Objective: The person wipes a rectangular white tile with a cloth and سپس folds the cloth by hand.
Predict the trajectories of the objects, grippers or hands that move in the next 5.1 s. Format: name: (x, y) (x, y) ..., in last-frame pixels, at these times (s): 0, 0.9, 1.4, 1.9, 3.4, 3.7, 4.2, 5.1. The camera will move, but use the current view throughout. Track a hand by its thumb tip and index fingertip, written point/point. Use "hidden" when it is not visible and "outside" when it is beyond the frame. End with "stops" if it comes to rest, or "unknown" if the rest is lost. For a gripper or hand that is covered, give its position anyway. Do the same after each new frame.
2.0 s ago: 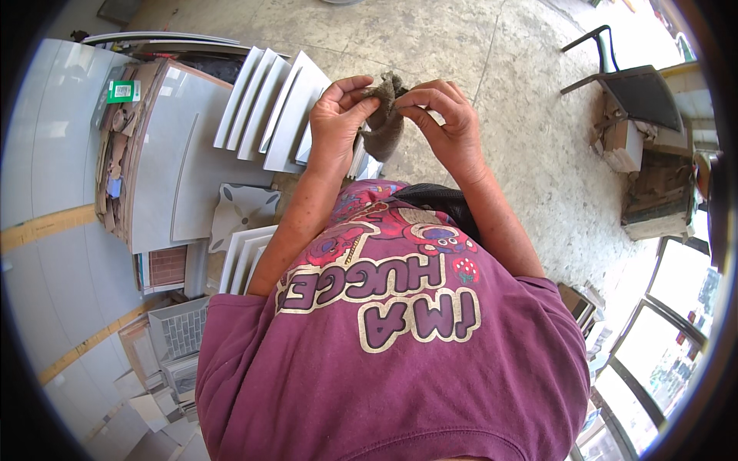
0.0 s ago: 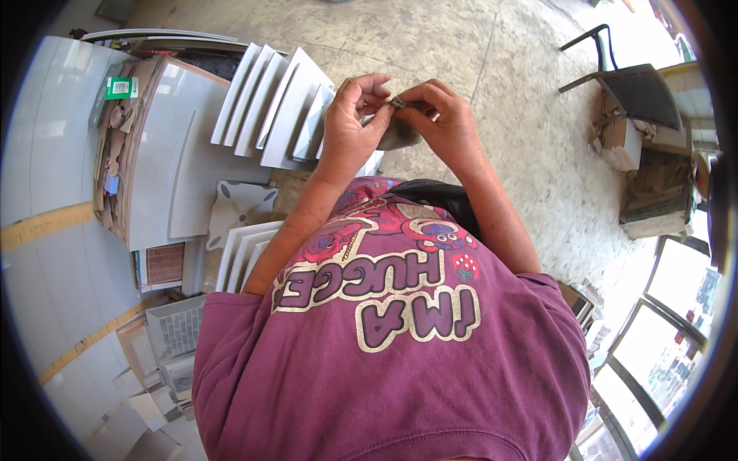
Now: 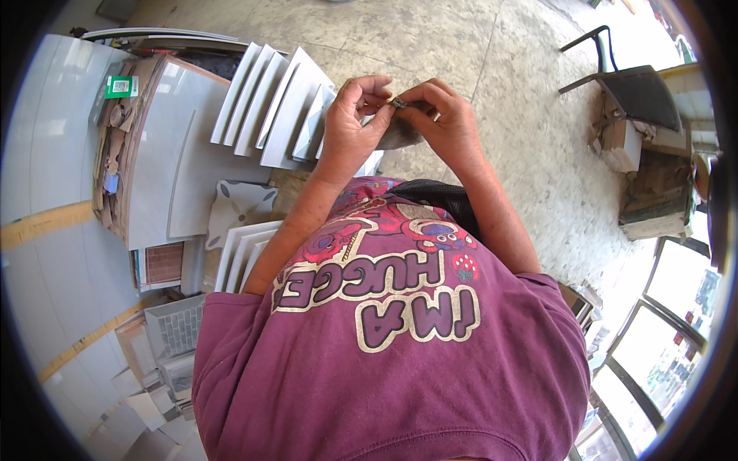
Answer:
gray-brown cloth: (399, 127) (432, 99) (441, 95) (456, 95) (459, 103) (456, 103) (459, 106) (476, 107)
left hand: (392, 105)/(390, 84) (404, 137)/(398, 125) (404, 132)/(402, 119) (396, 129)/(393, 119) (388, 126)/(402, 113) (383, 116)/(404, 99) (396, 118)/(391, 109) (394, 128)/(391, 120)
right hand: (406, 111)/(405, 99) (463, 76)/(470, 67) (474, 76)/(482, 66) (499, 72)/(507, 60) (516, 81)/(526, 69) (518, 84)/(527, 72) (534, 86)/(544, 75) (551, 87)/(561, 75)

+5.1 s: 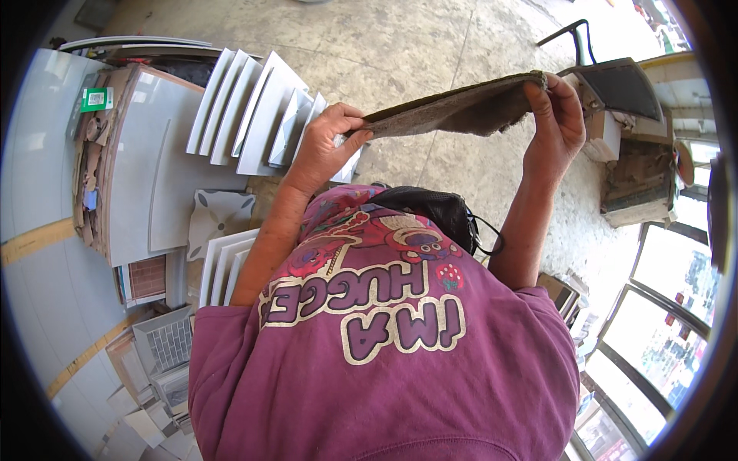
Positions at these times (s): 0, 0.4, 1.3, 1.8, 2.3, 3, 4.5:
gray-brown cloth: (454, 109) (435, 99) (367, 83) (366, 71) (412, 99) (401, 100) (364, 90)
left hand: (370, 134)/(366, 125) (334, 112)/(323, 108) (256, 47)/(254, 44) (252, 48)/(253, 40) (358, 129)/(357, 106) (342, 87)/(329, 100) (326, 74)/(347, 77)
right hand: (533, 87)/(542, 75) (534, 87)/(542, 76) (478, 66)/(476, 58) (484, 60)/(482, 53) (488, 56)/(485, 47) (465, 64)/(466, 57) (393, 122)/(391, 102)

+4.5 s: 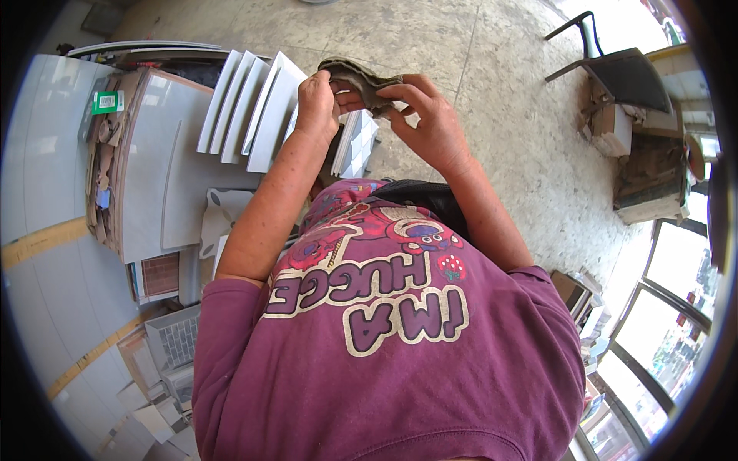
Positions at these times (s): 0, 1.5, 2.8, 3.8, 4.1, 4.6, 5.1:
gray-brown cloth: (362, 84) (382, 105) (378, 94) (382, 83) (396, 97) (391, 117) (364, 120)
left hand: (326, 70)/(346, 72) (337, 94)/(340, 101) (345, 49)/(353, 46) (328, 88)/(333, 64) (321, 80)/(353, 70) (352, 120)/(356, 103) (338, 132)/(336, 119)
right hand: (390, 114)/(387, 94) (420, 93)/(428, 82) (411, 110)/(411, 91) (435, 78)/(425, 56) (436, 77)/(426, 57) (424, 95)/(409, 89) (393, 101)/(383, 101)

